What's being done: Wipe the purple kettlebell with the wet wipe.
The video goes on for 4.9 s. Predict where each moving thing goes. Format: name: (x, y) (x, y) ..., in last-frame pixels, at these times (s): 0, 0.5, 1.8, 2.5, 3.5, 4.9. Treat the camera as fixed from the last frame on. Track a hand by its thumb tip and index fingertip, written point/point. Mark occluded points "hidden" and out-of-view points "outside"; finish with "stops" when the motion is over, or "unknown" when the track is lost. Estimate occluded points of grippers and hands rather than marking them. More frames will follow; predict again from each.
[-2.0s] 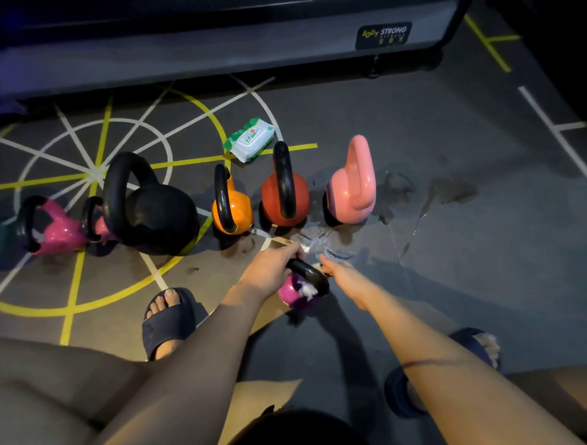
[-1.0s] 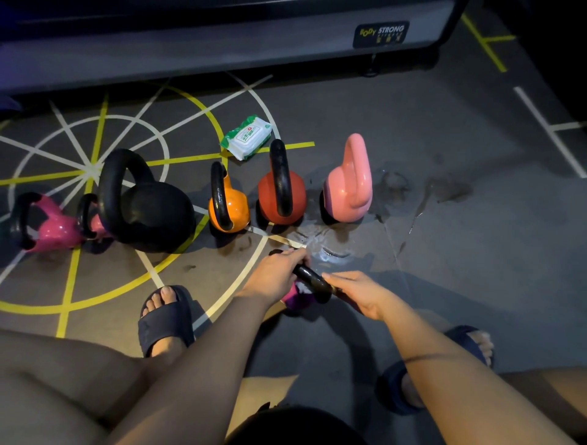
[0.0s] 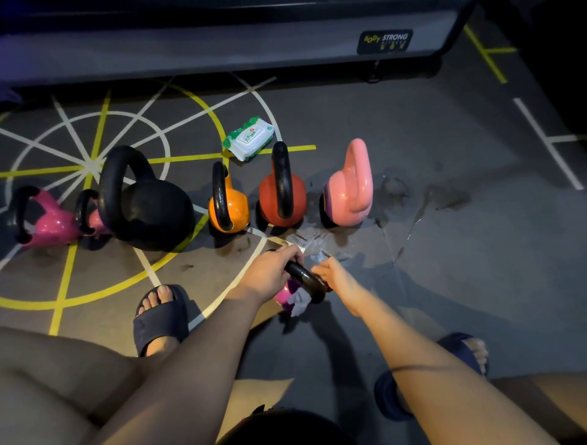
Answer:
white wet wipe: (300, 298) (300, 300) (322, 277) (325, 277) (326, 279) (306, 279)
left hand: (285, 276)/(301, 266) (286, 277)/(303, 266) (287, 276)/(291, 259) (291, 268)/(295, 252) (298, 279)/(305, 264) (281, 290)/(274, 279)
right hand: (324, 263)/(315, 274) (323, 266)/(309, 278) (336, 281)/(318, 267) (313, 288)/(317, 264) (308, 289)/(312, 270) (318, 275)/(311, 259)

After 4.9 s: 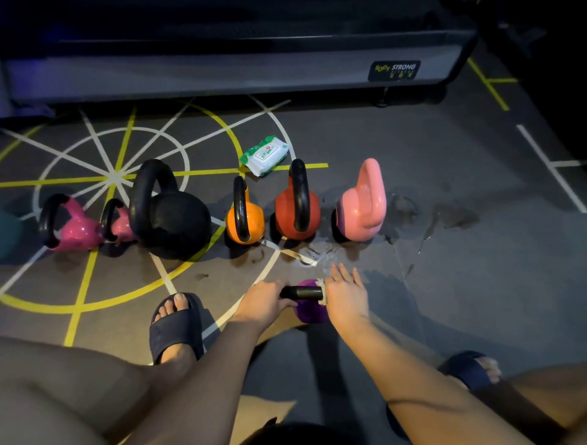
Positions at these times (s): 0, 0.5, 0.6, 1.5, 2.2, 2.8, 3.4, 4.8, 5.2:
purple kettlebell with black handle: (310, 302) (307, 304) (310, 300) (318, 305) (322, 300) (324, 300) (326, 296) (316, 300) (320, 294)
white wet wipe: (321, 291) (312, 289) (332, 290) (321, 288) (311, 279) (324, 289) (332, 299) (303, 307) (304, 297)
left hand: (297, 300)/(290, 289) (298, 300)/(290, 288) (300, 299)/(290, 288) (307, 284)/(308, 253) (307, 298)/(303, 278) (315, 295)/(317, 275) (320, 301)/(326, 274) (294, 304)/(298, 288) (298, 302)/(302, 283)
right hand: (333, 287)/(326, 271) (327, 313)/(323, 290) (338, 308)/(333, 283) (337, 314)/(339, 260) (340, 297)/(340, 273) (344, 297)/(340, 276) (353, 297)/(343, 280) (343, 292)/(342, 276) (351, 285)/(342, 270)

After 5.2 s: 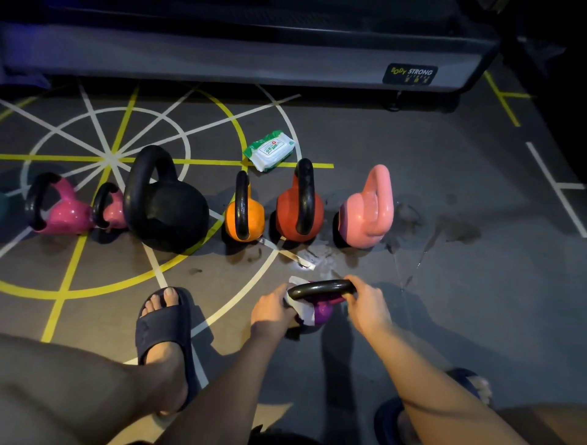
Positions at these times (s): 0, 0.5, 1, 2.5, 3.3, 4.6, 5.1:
purple kettlebell with black handle: (317, 301) (337, 306) (339, 306) (311, 309) (313, 309) (313, 307) (321, 307)
white wet wipe: (301, 303) (319, 306) (327, 316) (307, 324) (301, 315) (294, 314) (320, 303)
left hand: (294, 308)/(299, 288) (317, 313)/(313, 288) (326, 317)/(319, 290) (299, 332)/(302, 315) (296, 325)/(292, 297) (303, 318)/(288, 297) (322, 313)/(314, 288)
right hand: (350, 295)/(342, 278) (376, 311)/(365, 294) (375, 311)/(365, 294) (352, 303)/(342, 283) (351, 305)/(343, 284) (351, 298)/(343, 282) (346, 302)/(340, 275)

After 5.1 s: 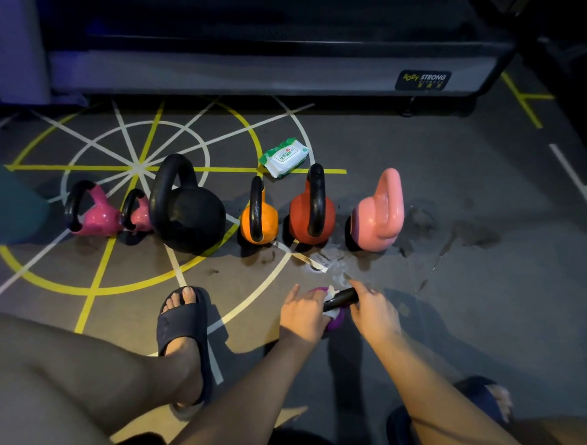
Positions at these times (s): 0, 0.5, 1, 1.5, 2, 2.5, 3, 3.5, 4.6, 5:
purple kettlebell with black handle: (332, 307) (343, 304) (326, 308) (333, 312) (326, 310) (326, 308) (325, 311) (323, 310) (319, 308) (315, 307)
white wet wipe: (330, 303) (332, 301) (334, 300) (344, 299) (347, 295) (351, 295) (384, 292) (351, 289) (352, 292) (336, 306)
left hand: (332, 313)/(324, 288) (345, 326)/(342, 297) (330, 317)/(318, 286) (334, 311)/(328, 277) (341, 307)/(326, 289) (338, 309)/(322, 282) (334, 310)/(318, 284) (317, 302)/(312, 289) (298, 298)/(304, 278) (303, 298)/(307, 282)
right hand: (356, 302)/(350, 276) (344, 314)/(346, 280) (351, 302)/(342, 286) (353, 305)/(345, 291) (353, 306)/(350, 287) (349, 310)/(343, 293) (397, 302)/(399, 304) (352, 312)/(357, 291) (345, 278)/(343, 283) (337, 307)/(336, 313)

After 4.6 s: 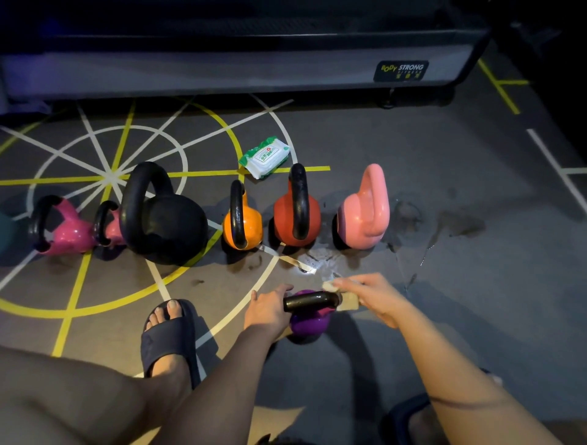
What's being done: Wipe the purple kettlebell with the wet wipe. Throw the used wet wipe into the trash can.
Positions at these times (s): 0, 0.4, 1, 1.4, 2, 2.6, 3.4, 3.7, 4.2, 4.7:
purple kettlebell with black handle: (309, 314) (305, 312) (310, 312) (310, 309) (312, 311) (312, 309) (322, 315) (396, 302) (432, 216) (423, 212)
white wet wipe: (341, 295) (326, 310) (325, 303) (330, 307) (322, 270) (346, 290) hidden hidden hidden (464, 191)
left hand: (287, 305)/(292, 283) (292, 304)/(295, 287) (299, 303)/(298, 293) (297, 301)/(296, 287) (294, 305)/(298, 291) (297, 301)/(296, 289) (304, 298)/(313, 285) (370, 241)/(368, 228) (389, 224)/(391, 202) (384, 229)/(394, 200)
right hand: (333, 282)/(332, 287) (328, 311)/(327, 317) (339, 318)/(329, 300) (355, 322)/(331, 294) (328, 298)/(321, 266) (334, 300)/(343, 303) (332, 313)/(336, 311) (404, 285)/(403, 294) (436, 207)/(437, 212) (444, 187)/(447, 199)

